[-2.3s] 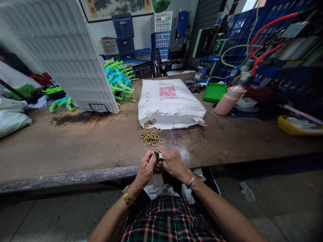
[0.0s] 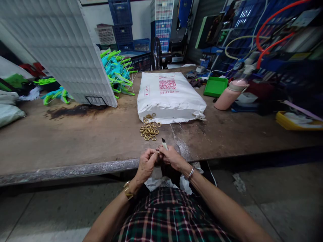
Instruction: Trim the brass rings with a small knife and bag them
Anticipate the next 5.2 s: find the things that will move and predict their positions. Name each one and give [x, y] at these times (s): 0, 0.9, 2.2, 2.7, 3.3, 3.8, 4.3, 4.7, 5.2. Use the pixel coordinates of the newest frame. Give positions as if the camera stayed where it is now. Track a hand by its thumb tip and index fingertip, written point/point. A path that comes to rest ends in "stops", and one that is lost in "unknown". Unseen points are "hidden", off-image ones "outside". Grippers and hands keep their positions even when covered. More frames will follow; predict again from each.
small knife with white handle: [165, 144] [165, 144] [159, 128] [162, 138] [161, 146] [161, 144] [154, 153] [154, 151] [159, 144]
brass ring: hidden hidden hidden [157, 142] [153, 153] [152, 152] [149, 150] [148, 149] [152, 151]
left hand: [158, 153]/[158, 156] [156, 152]/[158, 155] [149, 151]/[151, 155] [152, 149]/[152, 152] [153, 152]/[154, 156] [150, 152]/[151, 156] [148, 149]/[149, 151] [147, 149]/[148, 153] [149, 151]/[150, 157]
right hand: [158, 148]/[159, 151] [159, 146]/[159, 152] [157, 130]/[159, 129] [159, 139]/[157, 139] [154, 150]/[156, 154] [154, 149]/[153, 152] [158, 155]/[154, 155] [159, 154]/[155, 153] [162, 147]/[160, 145]

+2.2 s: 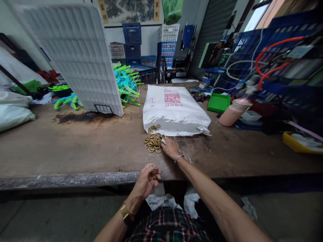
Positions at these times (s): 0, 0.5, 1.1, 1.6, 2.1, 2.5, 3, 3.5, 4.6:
small knife with white handle: [163, 141] [167, 151] [167, 160] [166, 158] [159, 166] [158, 164] [163, 157] [164, 135] [165, 162]
brass ring: hidden [161, 155] [158, 167] [157, 166] [153, 163] [152, 162] [157, 165] hidden hidden
right hand: [162, 142]/[164, 141] [164, 152]/[162, 151] [159, 164]/[161, 168] [159, 162]/[158, 165] [162, 170]/[158, 169] [163, 168]/[158, 166] [166, 160]/[164, 158] [163, 136]/[166, 135] [160, 163]/[163, 173]

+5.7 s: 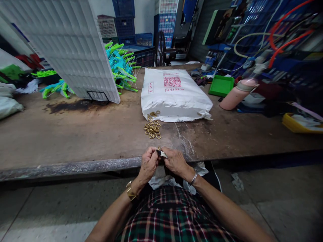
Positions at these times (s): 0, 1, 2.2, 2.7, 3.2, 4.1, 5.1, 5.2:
small knife with white handle: [162, 154] [164, 145] [166, 131] [163, 127] [164, 130] [167, 144] stops
left hand: [159, 150]/[160, 152] [160, 152]/[159, 158] [154, 147]/[153, 150] [155, 147]/[154, 151] [155, 146]/[154, 149] [161, 152]/[163, 152] stops
right hand: [166, 156]/[162, 155] [167, 148]/[165, 147] [166, 132]/[165, 134] [162, 130]/[162, 128] [165, 131]/[163, 130] [162, 146]/[163, 154] [162, 147]/[162, 150] [162, 147]/[162, 151]

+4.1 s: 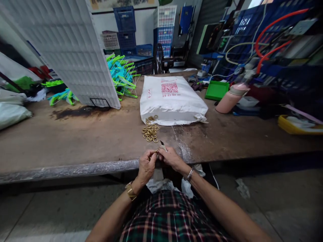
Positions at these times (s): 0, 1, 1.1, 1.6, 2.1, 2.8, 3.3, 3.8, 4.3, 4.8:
small knife with white handle: [164, 146] [164, 146] [164, 146] [164, 150] [159, 154] [157, 137] [163, 140] [164, 145] [162, 146] [165, 145]
brass ring: hidden hidden hidden hidden hidden hidden [159, 144] [158, 154] stops
left hand: [157, 153]/[159, 154] [158, 151]/[157, 155] [158, 152]/[157, 155] [157, 151]/[156, 155] [157, 150]/[156, 154] [153, 151]/[153, 155] [152, 150]/[151, 154] [157, 154]/[159, 152] [156, 153]/[157, 156] [156, 151]/[156, 155]
right hand: [158, 149]/[160, 156] [158, 149]/[158, 152] [159, 149]/[159, 153] [161, 150]/[161, 154] [163, 157]/[159, 157] [156, 139]/[158, 139] [161, 143]/[160, 144] [158, 154]/[159, 152] [157, 150]/[159, 156] [160, 149]/[160, 153]

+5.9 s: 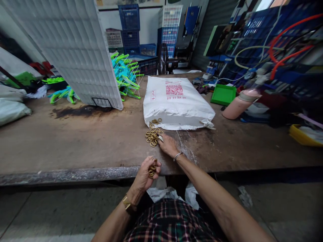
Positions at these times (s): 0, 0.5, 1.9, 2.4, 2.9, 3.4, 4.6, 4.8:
small knife with white handle: [160, 138] [164, 146] [163, 159] [162, 160] [158, 142] [158, 140] [167, 152] [167, 153]
handful of brass rings: [152, 171] [150, 166] hidden hidden [148, 168] [147, 166] hidden hidden
brass ring: hidden [158, 148] [158, 158] [158, 160] hidden hidden hidden hidden
left hand: [155, 158]/[155, 161] [153, 154]/[152, 157] [158, 157]/[157, 162] [158, 159]/[156, 165] [151, 156]/[152, 161] [150, 156]/[150, 158] [161, 160]/[162, 163] [162, 160]/[162, 163]
right hand: [159, 139]/[161, 139] [160, 146]/[160, 147] [164, 162]/[162, 163] [164, 163]/[161, 162] [157, 143]/[158, 143] [158, 142]/[157, 141] [162, 155]/[164, 163] [161, 157]/[164, 161]

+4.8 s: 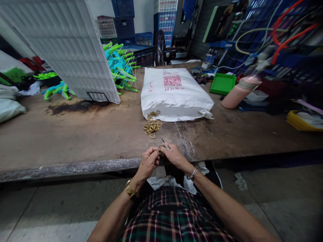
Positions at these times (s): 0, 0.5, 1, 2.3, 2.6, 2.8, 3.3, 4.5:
small knife with white handle: [166, 144] [169, 144] [165, 153] [171, 147] [167, 134] [165, 126] [162, 124] [170, 160]
left hand: [160, 150]/[161, 153] [162, 150]/[159, 154] [162, 149]/[160, 154] [176, 167]/[177, 168] [174, 167]/[174, 167] [173, 168]/[173, 169] [173, 172]/[174, 172] [160, 169]/[164, 170]
right hand: [160, 147]/[163, 152] [164, 146]/[164, 151] [168, 155]/[164, 155] [175, 149]/[173, 148] [169, 135]/[166, 134] [164, 128]/[162, 126] [160, 125]/[162, 124] [158, 160]/[156, 155]

